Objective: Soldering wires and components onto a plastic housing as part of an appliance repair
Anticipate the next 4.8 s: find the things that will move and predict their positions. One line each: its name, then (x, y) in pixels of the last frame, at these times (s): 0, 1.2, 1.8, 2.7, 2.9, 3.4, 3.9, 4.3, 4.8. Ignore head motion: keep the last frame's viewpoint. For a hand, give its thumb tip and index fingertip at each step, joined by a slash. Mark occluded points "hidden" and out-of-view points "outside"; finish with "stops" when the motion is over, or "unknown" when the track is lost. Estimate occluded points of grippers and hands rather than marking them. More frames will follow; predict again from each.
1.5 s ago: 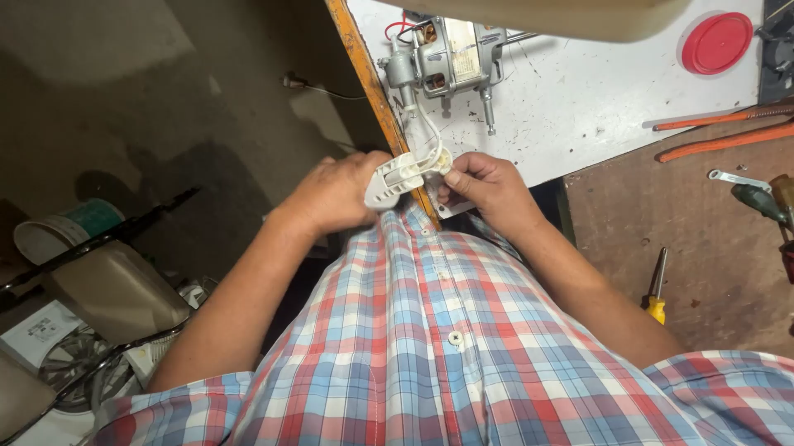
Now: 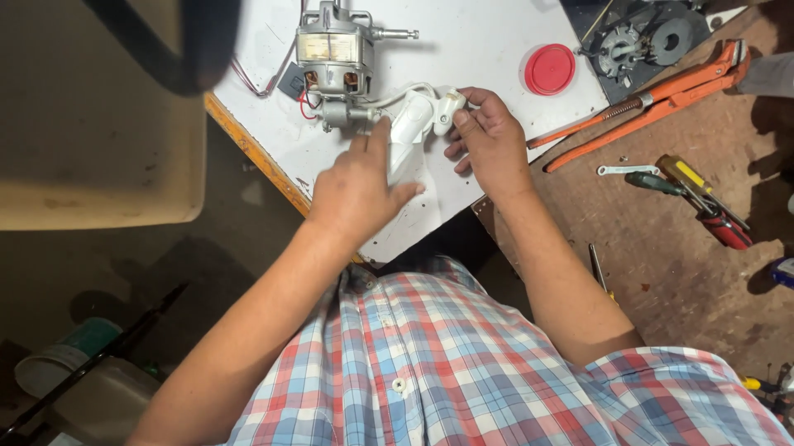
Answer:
white plastic fan stand housing: (399, 155) (337, 191) (324, 201) (310, 207) (311, 205) (320, 205) (327, 198) (327, 197) (320, 190)
left hand: (420, 188)/(383, 121) (360, 200)/(343, 144) (342, 190)/(338, 136) (339, 194)/(331, 139) (342, 193)/(334, 142) (346, 191)/(342, 141) (356, 190)/(342, 140) (360, 191)/(343, 140) (361, 188)/(328, 130)
right hand: (458, 114)/(455, 99) (435, 114)/(434, 79) (431, 116)/(438, 90) (478, 246)/(487, 214) (482, 294)/(489, 264) (490, 270)/(494, 242) (526, 207)/(514, 198) stops

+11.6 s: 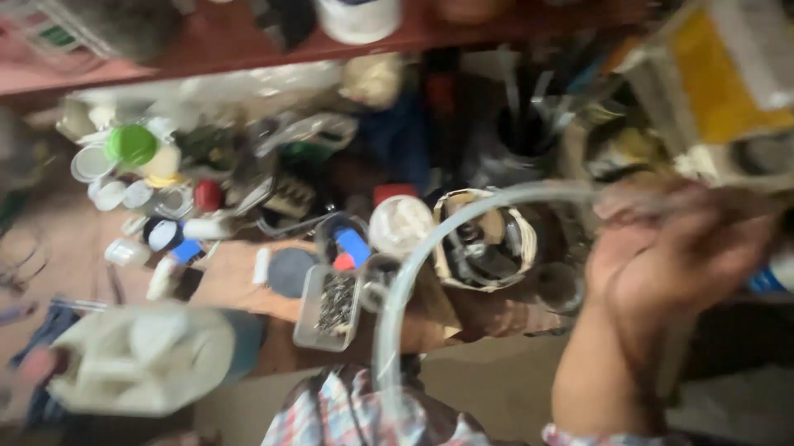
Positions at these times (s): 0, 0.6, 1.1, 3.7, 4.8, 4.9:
long translucent glue stick: (428, 242) outside outside outside outside outside
right hand: (695, 209)/(673, 215) outside outside outside outside outside

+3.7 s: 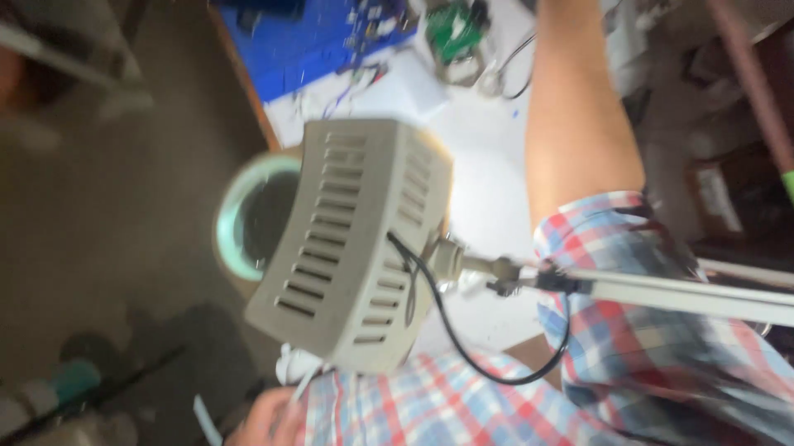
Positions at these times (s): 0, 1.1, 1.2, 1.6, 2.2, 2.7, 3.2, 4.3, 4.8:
white plastic fan stand housing: (298, 363) (359, 349) (360, 357) (375, 357) stops
long translucent glue stick: (208, 424) (322, 326) (336, 319) (391, 291) (379, 297) (369, 302) stops
yellow and blue soldering iron: hidden (540, 332) (554, 330) (567, 332) (546, 329) (541, 326) (539, 329) stops
left hand: (296, 405)/(296, 394) (406, 321)/(387, 336) (408, 317)/(411, 313) (438, 303)/(432, 316) (434, 303)/(430, 307) stops
right hand: (481, 34)/(492, 1) (565, 341)/(555, 330) (579, 340)/(572, 331) (586, 339)/(578, 326) (568, 339)/(563, 323) (559, 337)/(557, 325) (557, 340)/(554, 328) (551, 340)/(549, 332) (549, 341)/(548, 333)

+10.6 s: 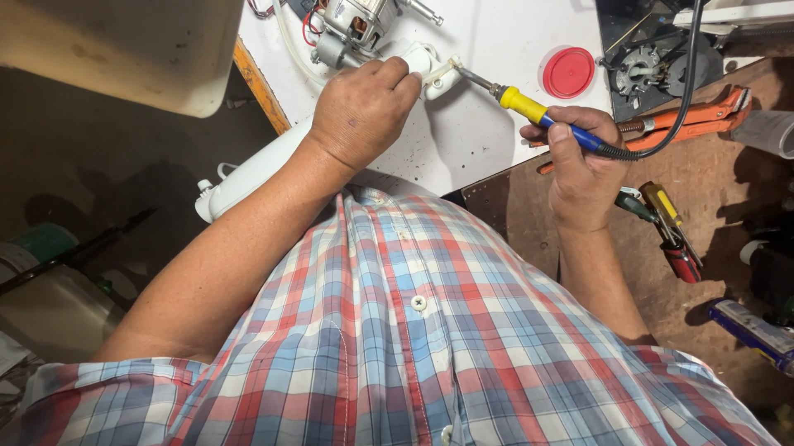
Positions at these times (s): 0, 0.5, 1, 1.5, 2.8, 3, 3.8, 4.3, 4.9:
right hand: (558, 125)/(555, 115) (563, 126)/(561, 117) (558, 123)/(557, 113) (553, 121)/(555, 110) (549, 126)/(548, 116) (550, 125)/(548, 116) (540, 122)/(540, 111) (543, 120)/(545, 109) (545, 120)/(547, 108)

